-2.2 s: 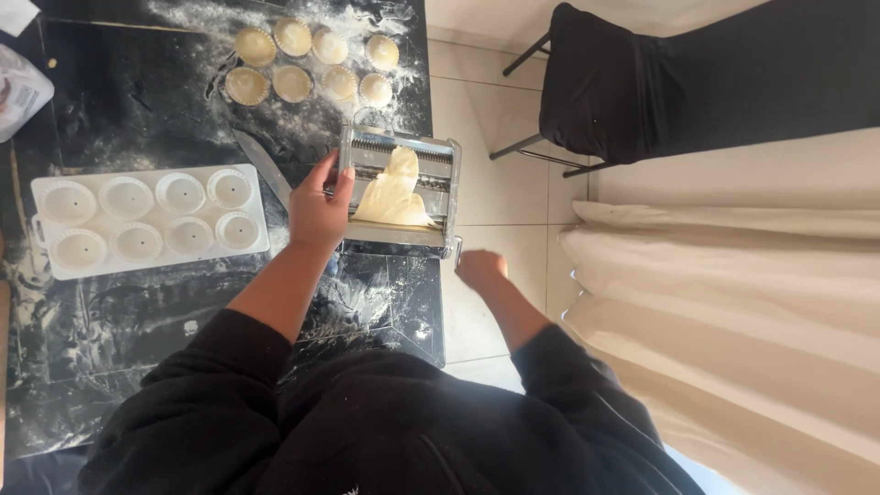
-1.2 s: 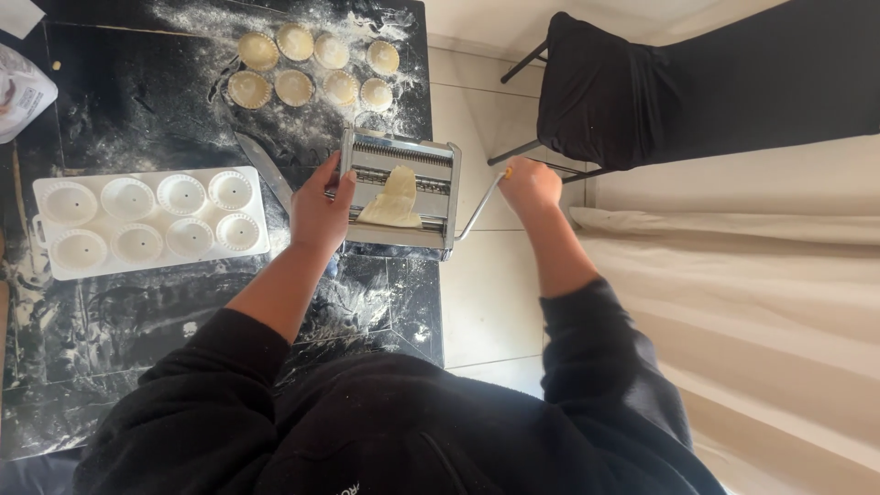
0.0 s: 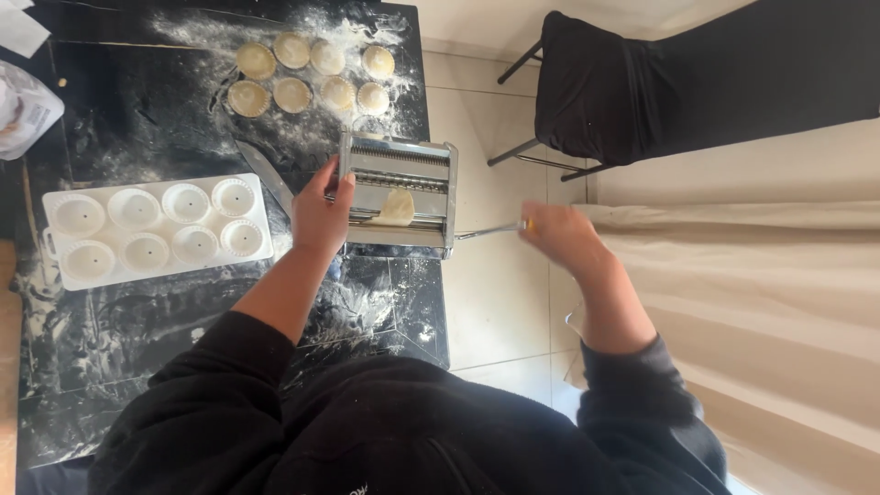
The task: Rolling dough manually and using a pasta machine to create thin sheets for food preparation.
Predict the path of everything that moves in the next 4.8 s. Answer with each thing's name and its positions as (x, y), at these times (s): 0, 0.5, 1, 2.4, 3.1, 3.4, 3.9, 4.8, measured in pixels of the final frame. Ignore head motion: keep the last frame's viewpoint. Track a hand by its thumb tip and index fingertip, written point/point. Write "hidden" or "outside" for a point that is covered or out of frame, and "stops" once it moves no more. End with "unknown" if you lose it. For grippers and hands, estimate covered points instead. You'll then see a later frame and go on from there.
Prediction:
long dough sheet: (395, 210) (395, 210) (395, 210) hidden (385, 258) (387, 270) (403, 289) (181, 248)
left hand: (350, 178)/(338, 155) (354, 179)/(340, 157) (351, 176)/(341, 155) (347, 248)/(336, 233) (365, 262)/(369, 255) (365, 273)/(374, 266) (401, 318)/(400, 291) (92, 280)/(99, 257)
right hand: (520, 230)/(530, 224) (473, 200)/(478, 195) (482, 319)/(488, 308) (470, 292)/(477, 281) (518, 215)/(533, 182) (496, 262)/(513, 241) (412, 299)/(408, 287) (286, 203)/(264, 187)

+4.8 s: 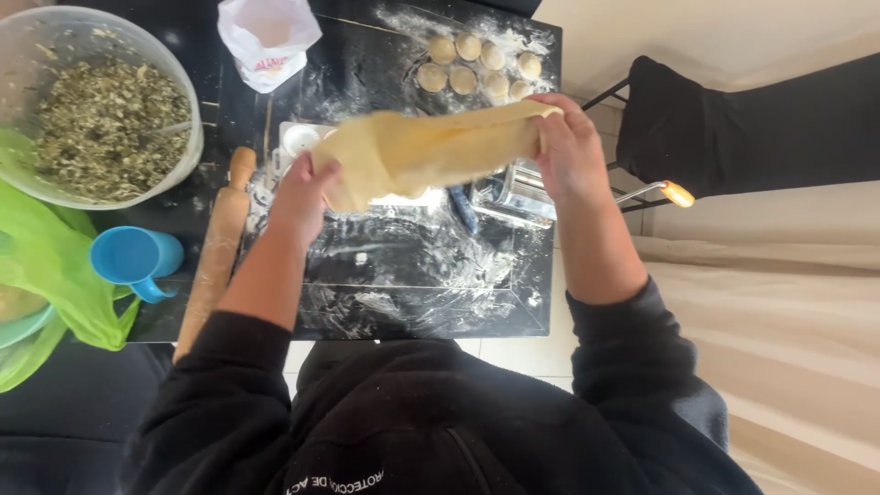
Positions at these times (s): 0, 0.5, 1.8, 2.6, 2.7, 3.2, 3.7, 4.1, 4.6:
long dough sheet: (429, 147) (364, 103) (309, 104) stops
left hand: (336, 164)/(337, 150) (286, 87)/(278, 80) outside outside outside outside outside outside outside
right hand: (542, 119)/(531, 102) (452, 97)/(446, 89) (103, 273)/(115, 275) outside outside outside outside outside outside

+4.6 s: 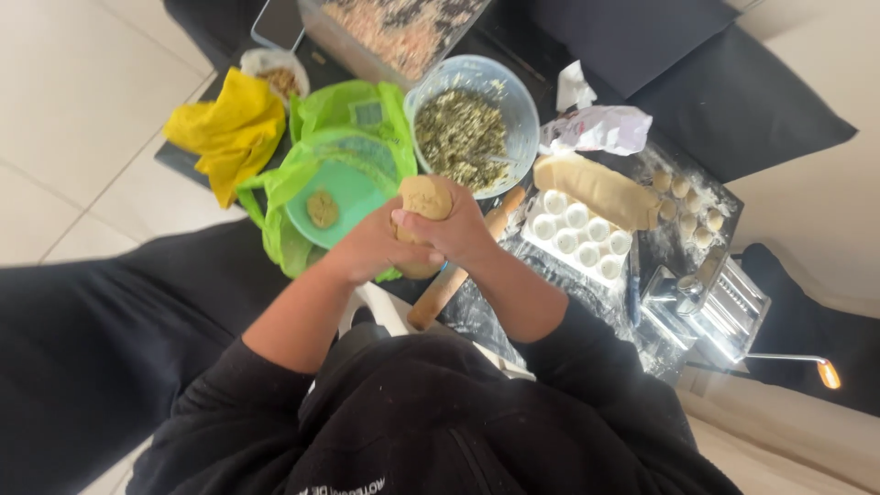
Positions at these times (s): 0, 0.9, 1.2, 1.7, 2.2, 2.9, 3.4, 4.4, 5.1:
large lump of dough: (422, 220) (442, 222) (441, 228) (434, 255) (424, 257) (363, 161) (348, 212) stops
small ball of dough: hidden (477, 178) (458, 191) (483, 179) (480, 183) (559, 176) (529, 225) (706, 391) (731, 376)
left hand: (435, 258)/(439, 204) (445, 260)/(453, 218) (457, 262)/(455, 217) (455, 242)/(459, 239) (455, 236)/(447, 231) (386, 172)/(369, 177) (455, 201)/(454, 171) (737, 425)/(729, 358) (733, 397)/(733, 366)
right hand: (403, 220)/(403, 205) (458, 185)/(446, 180) (433, 198)/(430, 184) (460, 183)/(458, 190) (455, 190)/(453, 172) (592, 174)/(564, 151) (567, 215)/(546, 190) (735, 376)/(692, 335) (815, 434)/(722, 384)

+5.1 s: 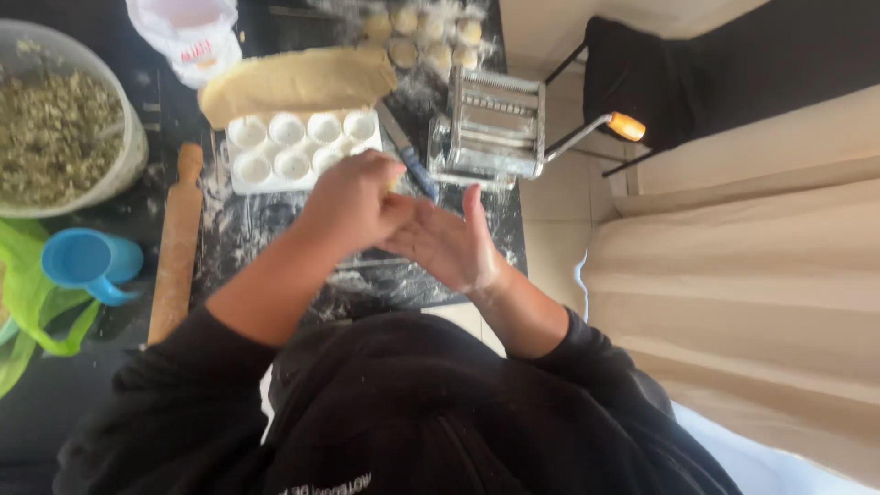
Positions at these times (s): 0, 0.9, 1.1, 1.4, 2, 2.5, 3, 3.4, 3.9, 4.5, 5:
small ball of dough: (395, 183) (293, 188) (272, 189) (242, 191) hidden hidden (234, 180) (306, 183) (381, 194) (413, 180) (394, 169)
white flour bag: (188, 33) (188, 33) (188, 33) (188, 33) (217, 15) (223, 1) outside stops
left hand: (410, 203)/(394, 170) (441, 217)/(398, 138) (369, 184)/(340, 146) (236, 147)/(242, 173) (210, 164)/(214, 183) (201, 153)/(209, 173) (210, 153)/(230, 159) (297, 148)/(310, 159) (374, 132)/(381, 175) (402, 165)/(396, 140) (377, 131)/(399, 138)
right hand: (484, 185)/(383, 199) (427, 139)/(373, 148) (405, 144)/(314, 175) (271, 67)/(267, 66) outside outside (306, 95)/(300, 92) (381, 183)/(380, 174) (415, 167)/(383, 174) (429, 138)/(412, 161) (444, 160)/(401, 134)

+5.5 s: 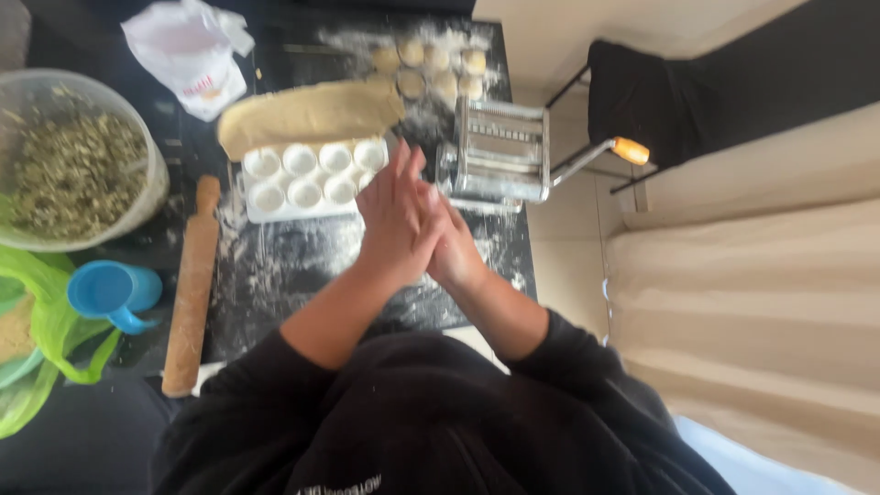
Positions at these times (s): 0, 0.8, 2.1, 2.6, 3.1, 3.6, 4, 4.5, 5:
small ball of dough: hidden hidden (404, 221) (408, 217) (364, 231) (320, 244) (317, 250) (336, 242) (330, 251)
left hand: (446, 206)/(423, 173) (451, 207)/(421, 219) (390, 168)/(409, 202) (430, 229)/(397, 169) (356, 212)/(342, 220) (282, 241)/(303, 222) (290, 210)/(307, 233) (313, 198)/(323, 224) (332, 255)/(347, 267)
right hand: (430, 193)/(396, 187) (490, 192)/(397, 184) (458, 200)/(401, 188) (423, 193)/(395, 202) (401, 239)/(336, 233) (325, 248)/(329, 228) (310, 255)/(320, 242) (333, 243)/(329, 242) (341, 253)/(335, 238)

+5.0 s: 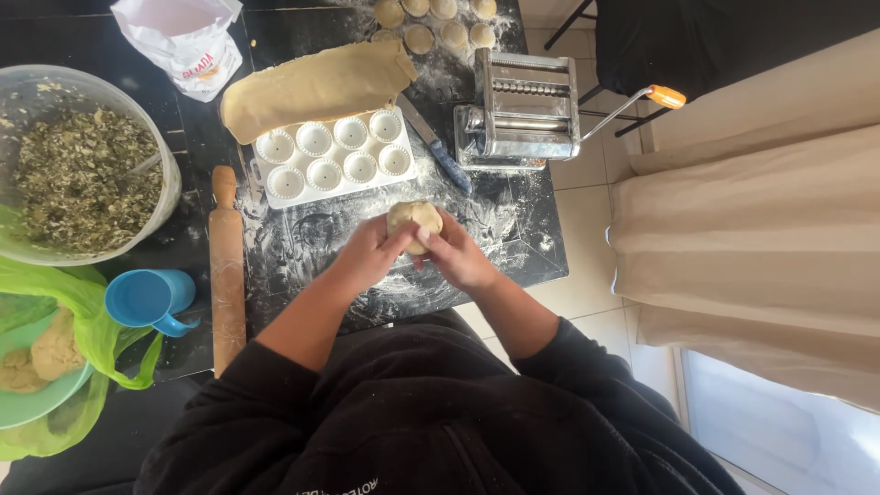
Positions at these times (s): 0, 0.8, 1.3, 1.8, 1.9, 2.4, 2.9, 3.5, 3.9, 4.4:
small ball of dough: (414, 224) (388, 237) (404, 232) (420, 228) (425, 219) (393, 240) (388, 241) (390, 238) stops
left hand: (419, 228)/(426, 239) (377, 260)/(345, 221) (365, 259)/(336, 222) (408, 266)/(386, 211) (410, 273)/(395, 220) (397, 298)/(387, 244) (397, 292)/(385, 241) (431, 256)/(421, 202) (434, 236)/(431, 192) (400, 217)/(383, 183)
right hand: (430, 225)/(415, 211) (372, 245)/(370, 202) (368, 246)/(353, 198) (422, 245)/(428, 218) (428, 235)/(431, 215) (402, 287)/(400, 239) (400, 290)/(392, 240) (431, 262)/(445, 215) (445, 239)/(454, 201) (440, 236)/(441, 206)

